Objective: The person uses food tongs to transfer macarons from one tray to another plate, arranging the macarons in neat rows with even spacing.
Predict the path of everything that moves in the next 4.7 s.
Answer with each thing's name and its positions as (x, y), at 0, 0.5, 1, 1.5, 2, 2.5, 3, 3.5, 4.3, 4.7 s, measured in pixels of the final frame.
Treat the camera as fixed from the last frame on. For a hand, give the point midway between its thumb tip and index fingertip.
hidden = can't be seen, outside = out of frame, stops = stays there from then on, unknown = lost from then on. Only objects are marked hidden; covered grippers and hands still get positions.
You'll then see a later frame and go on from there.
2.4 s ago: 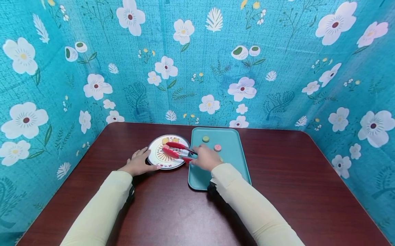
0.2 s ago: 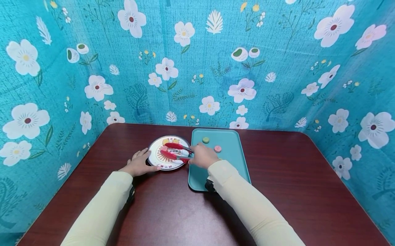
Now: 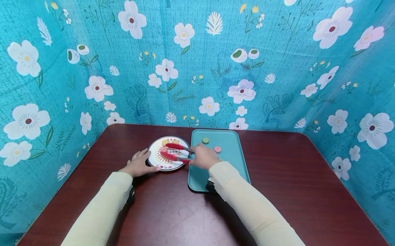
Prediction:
red food tongs: (178, 152) (180, 152) (182, 152) (189, 152) (195, 151) (202, 149) (208, 150) (215, 150) (220, 150) (223, 150)
right hand: (192, 156) (195, 156) (198, 157) (205, 157) (211, 157) (218, 156) (224, 157) (232, 158) (238, 158) (241, 158)

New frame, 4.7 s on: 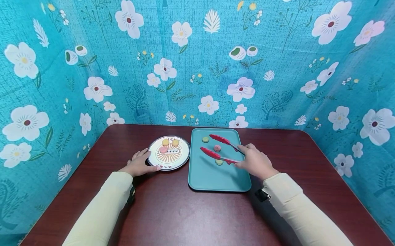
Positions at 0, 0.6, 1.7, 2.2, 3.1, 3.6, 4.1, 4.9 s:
red food tongs: (223, 149) (227, 150) (232, 150) stops
right hand: (240, 156) (245, 157) (250, 157) stops

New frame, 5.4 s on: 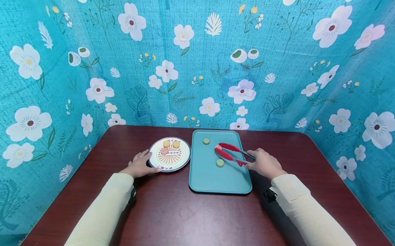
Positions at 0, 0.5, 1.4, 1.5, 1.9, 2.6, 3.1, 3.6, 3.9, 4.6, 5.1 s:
red food tongs: (235, 153) (234, 152) (231, 151) (230, 150) (228, 150) (224, 150) (219, 150) (216, 149) (214, 150) (209, 150) (205, 150)
pink macaron: (218, 148) (218, 146) (214, 142) (213, 142) (211, 142) (206, 143) (202, 143) (199, 143) (196, 143) (192, 143) (189, 143)
right hand: (250, 160) (251, 159) (247, 158) (247, 158) (244, 157) (240, 157) (236, 157) (232, 157) (230, 156) (225, 157) (221, 157)

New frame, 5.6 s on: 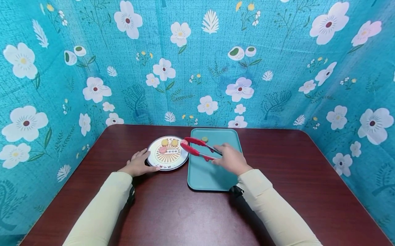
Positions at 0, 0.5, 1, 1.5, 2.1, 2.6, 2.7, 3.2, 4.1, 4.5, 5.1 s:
red food tongs: (200, 149) (196, 150) (194, 151) (192, 151) (190, 152) (189, 151) stops
pink macaron: (184, 142) (180, 144) (178, 146) (176, 147) (175, 148) stops
right hand: (216, 155) (212, 156) (209, 156) (207, 156) (205, 157) (203, 156) (203, 156) stops

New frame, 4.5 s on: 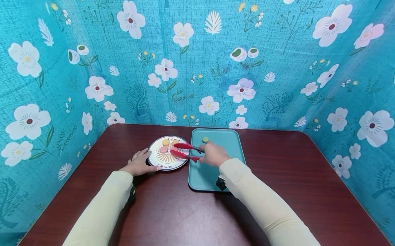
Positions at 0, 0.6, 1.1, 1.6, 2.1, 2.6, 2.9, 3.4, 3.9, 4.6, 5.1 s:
red food tongs: (188, 152) (187, 152) (188, 152) (188, 152) (191, 152) (195, 151) (198, 150) (203, 150) (208, 150) (214, 153) (219, 154)
right hand: (202, 155) (201, 155) (202, 156) (203, 156) (206, 156) (211, 156) (214, 156) (218, 157) (224, 158) (231, 160) (238, 162)

